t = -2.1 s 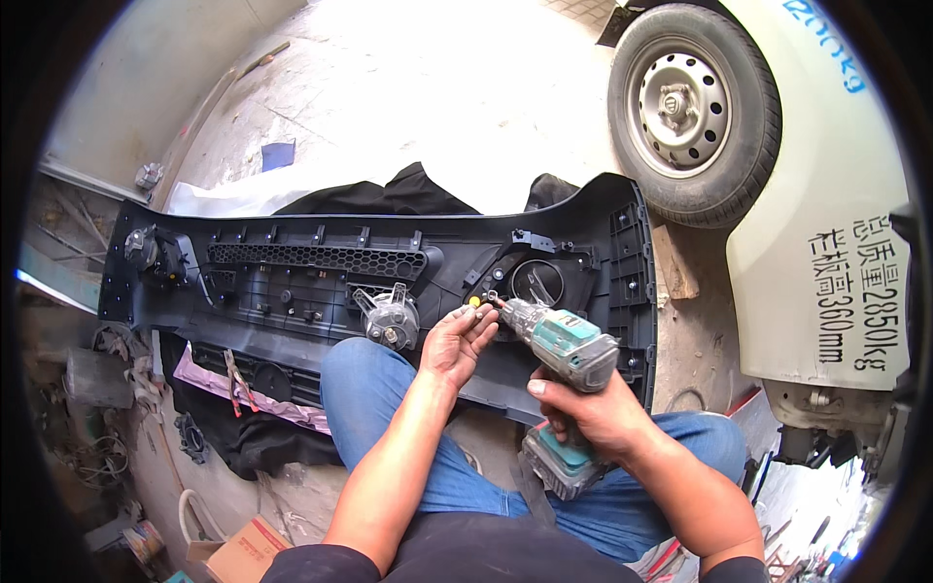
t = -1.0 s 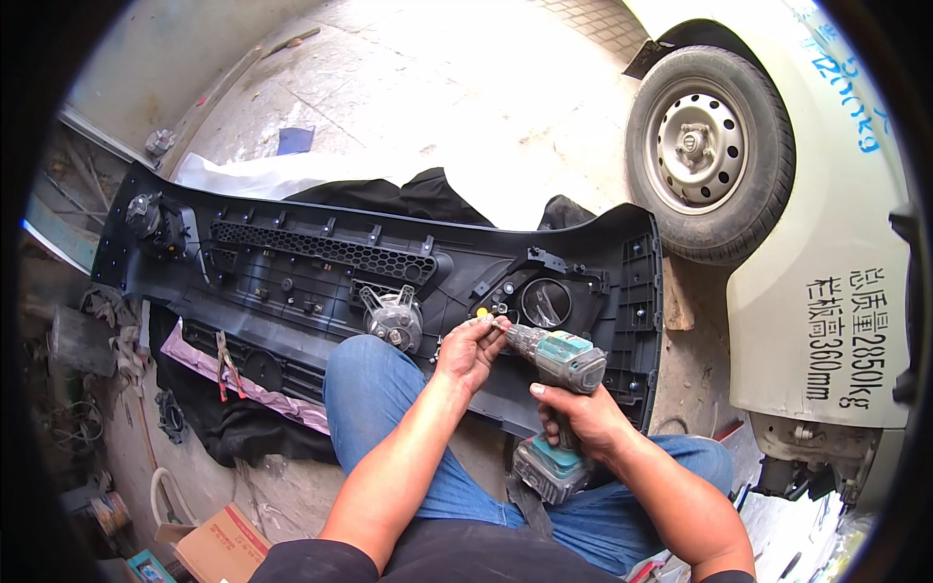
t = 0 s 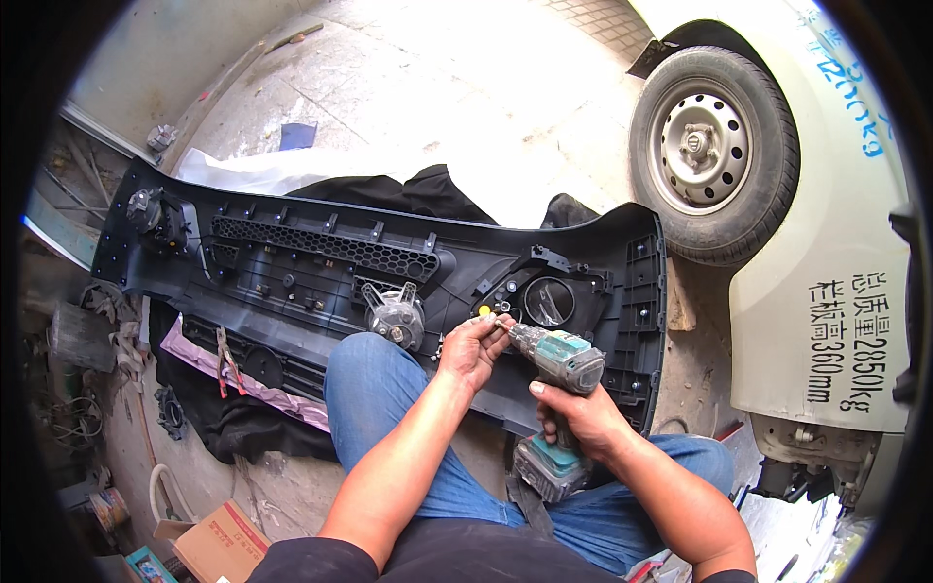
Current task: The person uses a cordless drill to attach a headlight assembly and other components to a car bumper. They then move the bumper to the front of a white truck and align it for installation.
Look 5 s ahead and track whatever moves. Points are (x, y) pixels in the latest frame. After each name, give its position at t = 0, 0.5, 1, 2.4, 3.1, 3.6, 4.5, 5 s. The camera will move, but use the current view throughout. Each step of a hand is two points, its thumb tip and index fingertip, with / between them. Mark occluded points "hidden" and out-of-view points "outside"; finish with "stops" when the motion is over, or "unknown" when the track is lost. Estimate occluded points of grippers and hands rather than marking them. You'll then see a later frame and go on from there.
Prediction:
teal and grey cordless drill: (563, 380) (560, 389) (558, 384) (556, 361) (555, 364) (552, 368) stops
small metal screw: (494, 321) (504, 341) (514, 352) (498, 347) (502, 347) (501, 348) hidden hidden
left hand: (487, 316)/(495, 314) (497, 332)/(507, 334) (501, 353)/(513, 348) (494, 363)/(497, 343) (496, 361)/(499, 345) (499, 356)/(500, 345) (499, 353)/(499, 345) (493, 360)/(497, 344)
right hand: (532, 389)/(539, 394) (534, 394)/(535, 389) (531, 393)/(534, 386) (530, 370)/(533, 365) (529, 374)/(532, 363) (526, 375)/(531, 370) (524, 374)/(532, 380) (522, 375)/(530, 380)

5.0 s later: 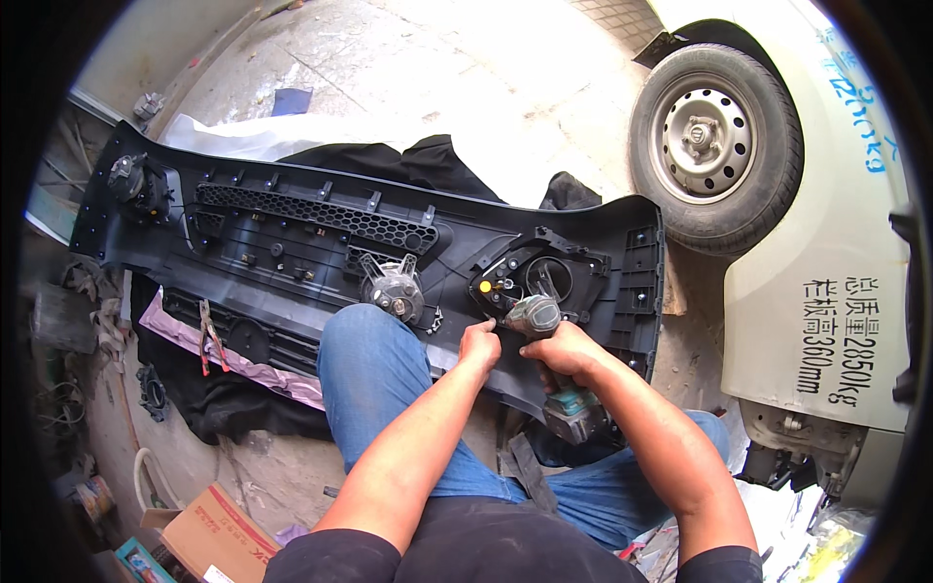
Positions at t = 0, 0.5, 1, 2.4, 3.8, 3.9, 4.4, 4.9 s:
teal and grey cordless drill: (548, 345) (542, 348) (540, 351) (568, 323) (614, 279) (617, 276) (615, 259) (614, 263)
small metal screw: hidden hidden hidden (497, 272) (556, 249) (543, 241) (553, 240) (553, 245)
left hand: (488, 336)/(491, 320) (437, 333)/(429, 334) (429, 331)/(429, 331) (486, 270)/(492, 268) (559, 254)/(553, 246) (543, 244)/(534, 230) (554, 238)/(536, 236) (552, 245)/(540, 242)
right hand: (523, 351)/(530, 357) (520, 356)/(525, 355) (515, 358)/(526, 366) (545, 326)/(543, 323) (598, 257)/(599, 276) (596, 254)/(601, 274) (587, 250)/(594, 263) (587, 258)/(593, 266)

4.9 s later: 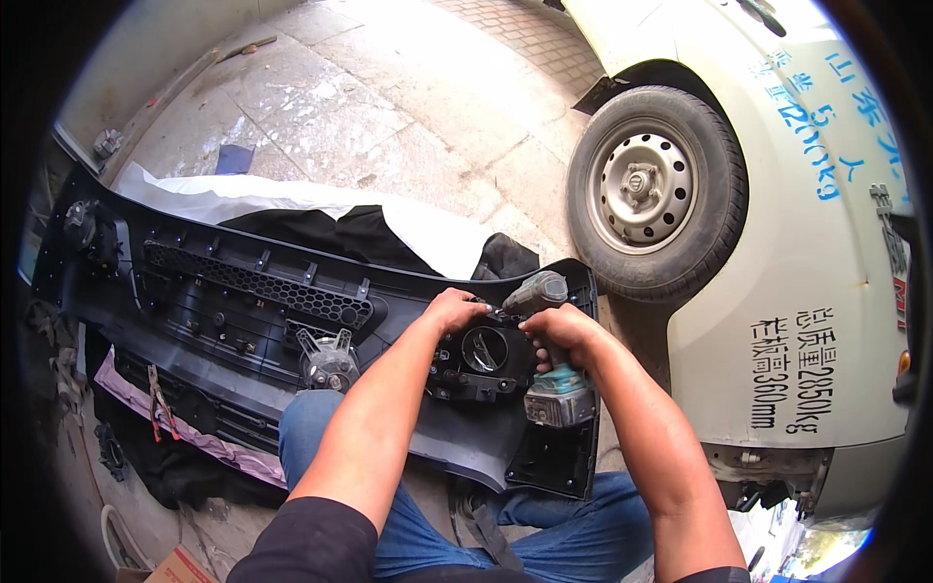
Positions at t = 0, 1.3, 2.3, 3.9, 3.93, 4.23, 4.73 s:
teal and grey cordless drill: (550, 329) (548, 333) (544, 333) (603, 394) (603, 393) (570, 403) (511, 407)
left hand: (488, 311)/(477, 307) (487, 314)/(479, 316) (489, 312)/(478, 316) (374, 387)/(377, 381) (374, 387)/(378, 381) (391, 361)/(388, 354) (410, 328)/(415, 321)
right hand: (521, 326)/(528, 334) (520, 329)/(525, 335) (517, 329)/(523, 335) (581, 399)/(570, 394) (578, 400)/(570, 396) (539, 417)/(540, 414) (485, 423)/(486, 415)

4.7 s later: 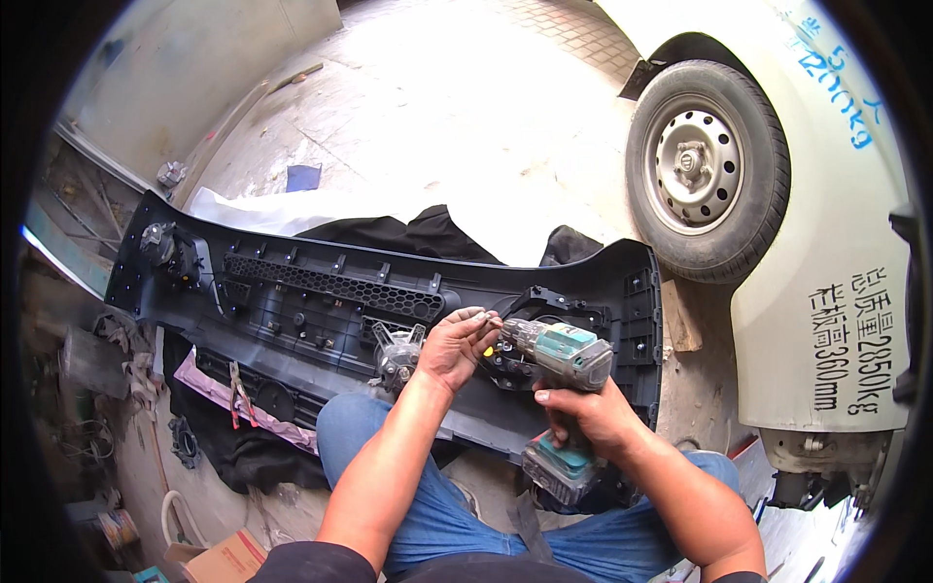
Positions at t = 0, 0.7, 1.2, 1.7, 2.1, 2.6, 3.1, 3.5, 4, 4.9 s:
teal and grey cordless drill: (564, 382) (571, 371) (574, 370) (542, 358) (534, 350) (532, 344) (529, 340) (527, 341) (521, 343) (511, 349)
left hand: (476, 316)/(480, 309) (477, 309)/(479, 303) (480, 310)/(480, 304) (481, 316)/(487, 312) (476, 348)/(488, 324) (477, 346)/(487, 321) (475, 349)/(484, 327) (477, 345)/(485, 326) (463, 371)/(463, 363) (452, 385)/(452, 382)
right hand: (538, 397)/(541, 391) (553, 374)/(542, 379) (553, 374)/(546, 376) (514, 346)/(515, 357) (508, 333)/(514, 352) (504, 329)/(508, 347) (499, 342)/(505, 347) (497, 343)/(502, 347) (493, 342)/(500, 347) (480, 341)/(491, 354)

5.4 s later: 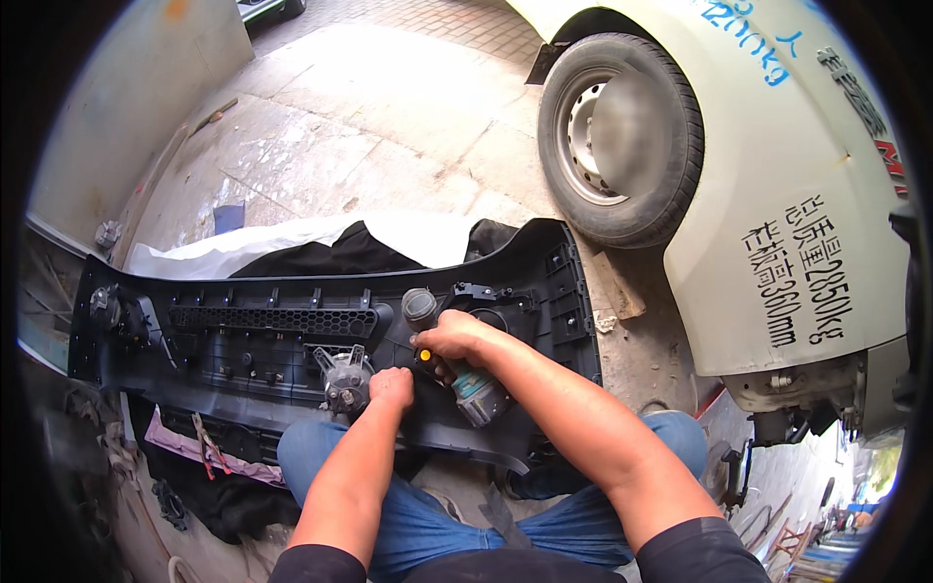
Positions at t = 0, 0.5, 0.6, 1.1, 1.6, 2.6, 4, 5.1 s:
teal and grey cordless drill: (443, 347) (447, 345) (448, 342) (576, 324) (661, 287) (551, 417) (499, 423) (495, 400)
grey round fog lamp: (345, 380) (345, 380) (345, 380) (330, 369) (294, 379) stops
small metal screw: hidden hidden hidden hidden hidden (496, 334) (510, 364) hidden
left hand: (404, 386)/(403, 384) (386, 355)/(391, 348) (384, 360)/(387, 352) (373, 378)/(374, 369) (370, 394)/(370, 389) (480, 327)/(491, 325) (505, 362)/(510, 361) (490, 379)/(509, 353)
right hand: (413, 341)/(428, 353) (412, 340)/(428, 352) (412, 336)/(428, 347) (546, 321)/(549, 331) (652, 275)/(626, 273) (522, 443)/(523, 422) (478, 444)/(502, 428) (474, 411)/(499, 408)

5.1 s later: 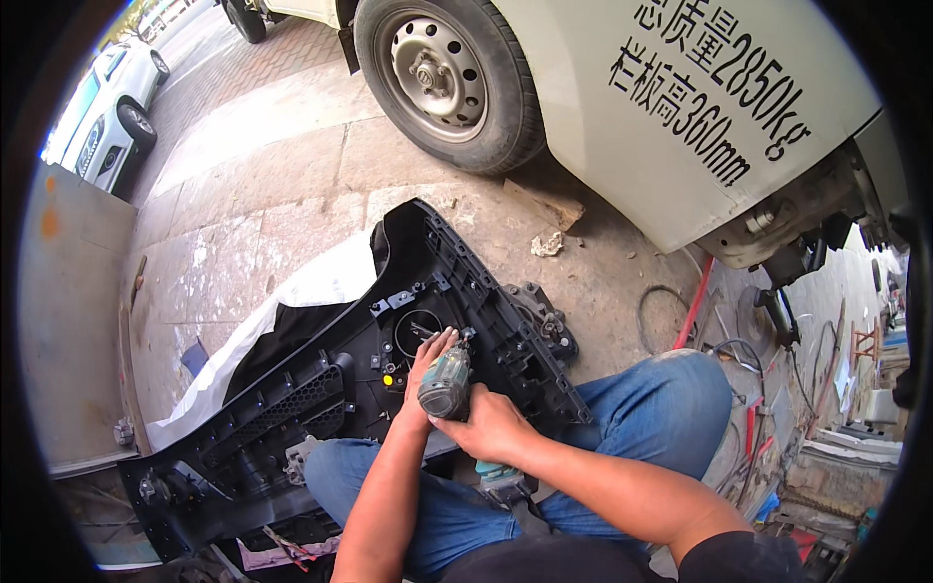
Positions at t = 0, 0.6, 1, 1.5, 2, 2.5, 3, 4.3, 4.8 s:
teal and grey cordless drill: (455, 396) (461, 390) (463, 386) (501, 367) (509, 351) (511, 343) (523, 310) (504, 263) (501, 266)
right hand: (435, 420)/(468, 400) (437, 408)/(460, 396) (439, 393)/(458, 401) (470, 350)/(484, 368) (477, 333)/(494, 353) (473, 325)/(489, 348) (502, 283)/(498, 309) (480, 293)/(498, 273) (478, 299)/(491, 277)

